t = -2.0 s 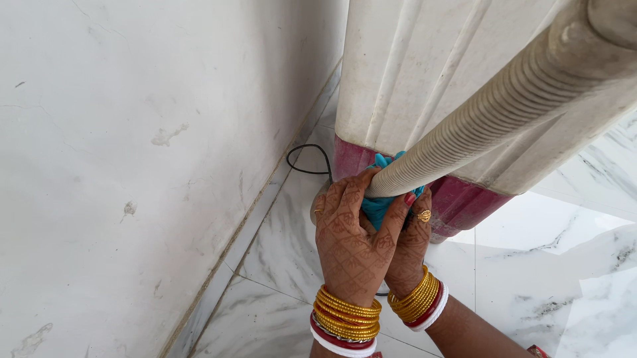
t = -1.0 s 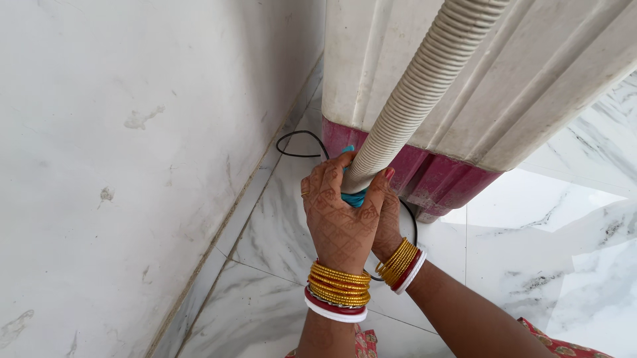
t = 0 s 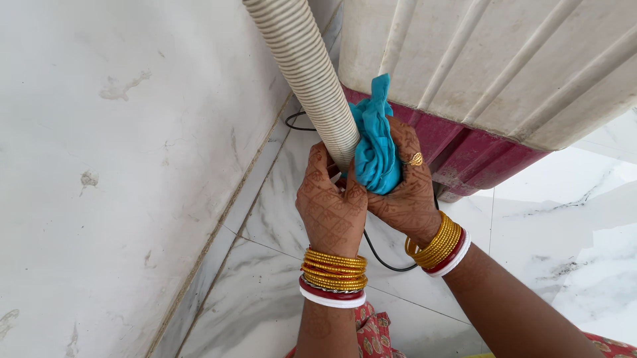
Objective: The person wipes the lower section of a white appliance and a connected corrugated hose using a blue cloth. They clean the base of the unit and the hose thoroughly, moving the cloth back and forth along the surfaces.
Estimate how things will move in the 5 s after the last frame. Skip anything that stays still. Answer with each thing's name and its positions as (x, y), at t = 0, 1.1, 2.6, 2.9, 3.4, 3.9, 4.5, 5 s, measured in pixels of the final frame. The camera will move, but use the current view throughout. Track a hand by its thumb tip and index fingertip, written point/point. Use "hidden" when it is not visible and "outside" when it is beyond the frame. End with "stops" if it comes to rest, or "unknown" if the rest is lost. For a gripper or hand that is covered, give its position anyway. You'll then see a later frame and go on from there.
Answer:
blue cloth: (376, 144) (385, 180) (484, 175) (484, 163) (488, 185) (485, 173) (480, 146) (419, 180)
beige corrugated hose: (331, 119) (349, 122) (540, 95) (532, 80) (554, 126) (557, 164) (545, 137) (495, 163)
left hand: (360, 154)/(338, 136) (382, 151)/(354, 137) (453, 184)/(442, 142) (489, 225)/(448, 155) (454, 170)/(457, 148) (442, 136)/(444, 112) (509, 191)/(479, 126) (431, 199)/(412, 147)
right hand: (349, 175)/(377, 124) (348, 191)/(371, 153) (491, 202)/(493, 140) (483, 196)/(504, 130) (528, 167)/(535, 114) (533, 181)/(522, 150) (549, 156)/(525, 130) (555, 171)/(537, 142)

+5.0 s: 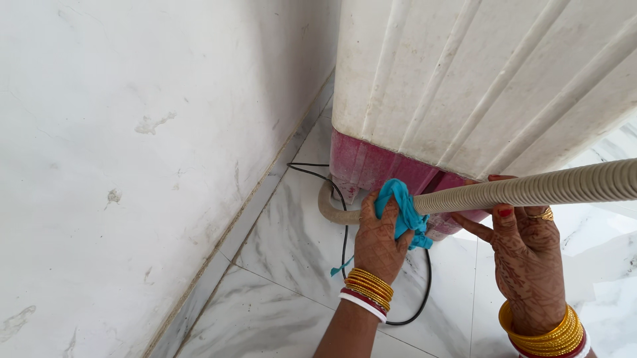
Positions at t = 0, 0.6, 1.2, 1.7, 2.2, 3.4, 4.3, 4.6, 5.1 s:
blue cloth: (404, 212) (434, 214) (537, 213) outside (632, 181) (536, 216) (502, 217) (445, 225) (465, 218)
beige corrugated hose: (463, 198) (476, 200) (579, 191) (462, 243) (437, 254) (574, 185) (546, 198) (498, 213) (510, 211)
left hand: (415, 228)/(398, 183) (438, 224)/(425, 179) (541, 229)/(525, 176) outside (631, 200)/(605, 146) (540, 215)/(531, 169) (500, 241)/(507, 200) (444, 236)/(447, 203) (461, 241)/(468, 206)
right hand: (503, 205)/(491, 182) (501, 210)/(510, 182) (475, 232)/(515, 192) (479, 244)/(505, 204) (475, 241)/(480, 212) (498, 241)/(544, 196) (510, 233)/(567, 193) (519, 224)/(563, 194) (527, 228)/(575, 197)

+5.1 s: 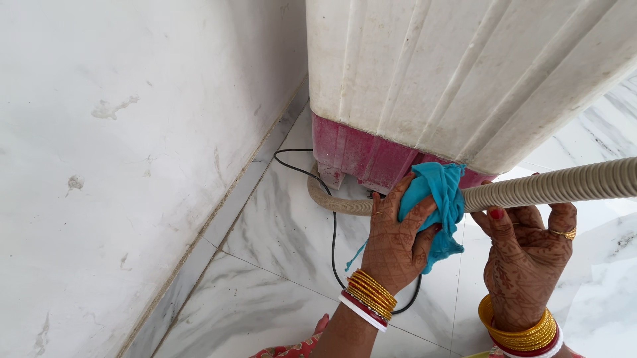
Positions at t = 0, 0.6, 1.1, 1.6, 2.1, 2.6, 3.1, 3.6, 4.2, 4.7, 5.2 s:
blue cloth: (439, 204) (436, 193) (440, 187) (400, 197) (415, 192) (410, 189) (365, 199) (406, 194) (416, 189) (392, 195) (344, 198)
beige corrugated hose: (483, 196) (475, 191) (478, 183) (446, 192) (456, 196) (448, 197) (427, 202) (446, 198) (453, 197) (432, 199) (418, 206)
left hand: (436, 228)/(441, 192) (427, 223)/(439, 189) (438, 225)/(447, 184) (407, 218)/(398, 181) (413, 229)/(419, 188) (419, 228)/(413, 183) (371, 222)/(363, 187) (401, 223)/(403, 185) (422, 228)/(425, 187) (397, 222)/(391, 186) (349, 219)/(346, 191)
right hand: (499, 213)/(548, 181) (467, 209)/(502, 172) (447, 206)/(503, 161) (444, 208)/(486, 165) (446, 205)/(448, 189) (429, 206)/(450, 179) (426, 211)/(443, 186) (435, 209)/(448, 189) (434, 207)/(446, 191) (414, 210)/(436, 182) (412, 210)/(427, 192)

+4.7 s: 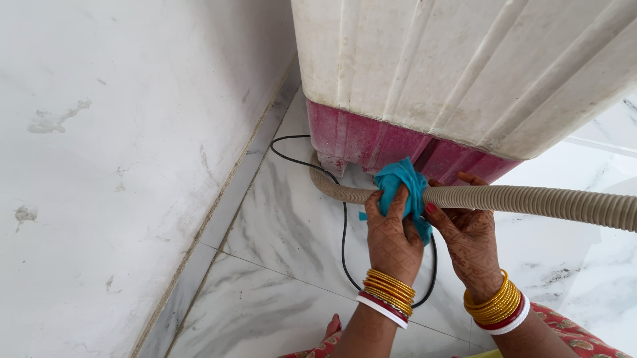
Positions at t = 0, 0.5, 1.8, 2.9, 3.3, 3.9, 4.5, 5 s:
blue cloth: (405, 192) (348, 193) (346, 189) (372, 185) (479, 193) (423, 212) (459, 206) (390, 204)
beige corrugated hose: (453, 197) (435, 204) (440, 195) (447, 191) (522, 192) (487, 206) (511, 207) (475, 211)
left hand: (411, 223)/(403, 182) (355, 216)/(349, 186) (344, 208)/(342, 181) (376, 205)/(368, 177) (483, 224)/(478, 177) (434, 228)/(417, 187) (463, 235)/(457, 187) (399, 218)/(379, 179)
right hand: (433, 211)/(458, 176) (431, 212)/(448, 188) (443, 204)/(454, 178) (480, 198)/(482, 176) (495, 201)/(491, 185) (503, 209)/(505, 190) (501, 212)/(502, 195) (490, 217)/(494, 198)

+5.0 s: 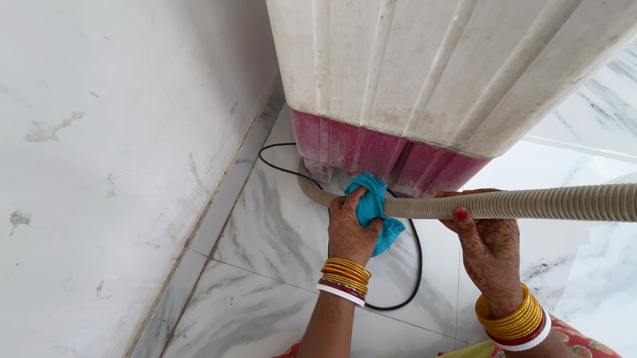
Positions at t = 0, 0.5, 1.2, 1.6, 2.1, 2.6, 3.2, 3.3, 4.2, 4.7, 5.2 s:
blue cloth: (373, 206) (434, 208) (396, 209) (445, 211) (426, 208) (443, 204) (422, 202) (445, 204) (468, 204) (465, 216) (499, 209)
beige corrugated hose: (448, 208) (481, 206) (463, 210) (488, 203) (470, 205) (481, 200) (463, 196) (481, 197) (508, 193) (504, 210) (545, 194)
left hand: (382, 219)/(363, 182) (431, 232)/(428, 182) (370, 198)/(374, 181) (451, 245)/(441, 182) (435, 229)/(426, 180) (430, 236)/(443, 183) (415, 223)/(417, 180) (439, 225)/(444, 179) (462, 236)/(467, 192) (458, 242)/(462, 195) (487, 240)/(490, 187)
right hand: (459, 212)/(462, 195) (457, 213)/(457, 200) (446, 217)/(451, 198) (458, 215)/(454, 198) (506, 211)/(507, 185) (495, 210)/(502, 188) (486, 207)/(495, 185) (483, 205)/(491, 187) (489, 210)/(483, 194) (566, 209)/(567, 171) (561, 209)/(566, 172)

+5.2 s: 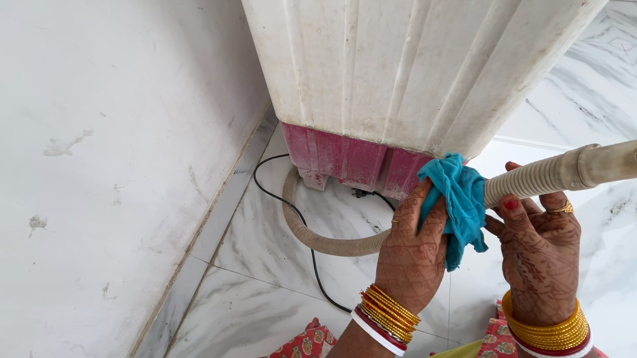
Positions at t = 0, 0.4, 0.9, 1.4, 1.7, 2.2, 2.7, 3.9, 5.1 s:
blue cloth: (459, 204) (534, 186) (470, 204) (425, 194) (411, 199) (413, 200) (359, 198) (373, 200) (341, 202)
beige corrugated hose: (498, 189) (397, 236) (517, 192) (470, 180) (453, 189) (450, 189) (423, 195) (415, 199) (407, 203)
left hand: (451, 233)/(449, 185) (514, 215)/(536, 167) (454, 233)/(462, 182) (423, 228)/(417, 184) (404, 232)/(405, 195) (411, 231)/(413, 199) (361, 223)/(353, 192) (377, 228)/(368, 198) (347, 220)/(339, 199)
right hand: (510, 203)/(517, 170) (555, 202)/(558, 171) (604, 196)/(602, 169) (462, 202)/(468, 172) (477, 193)/(479, 172) (432, 200)/(445, 174) (431, 199)/(442, 178) (416, 205)/(426, 188) (400, 210)/(411, 188)

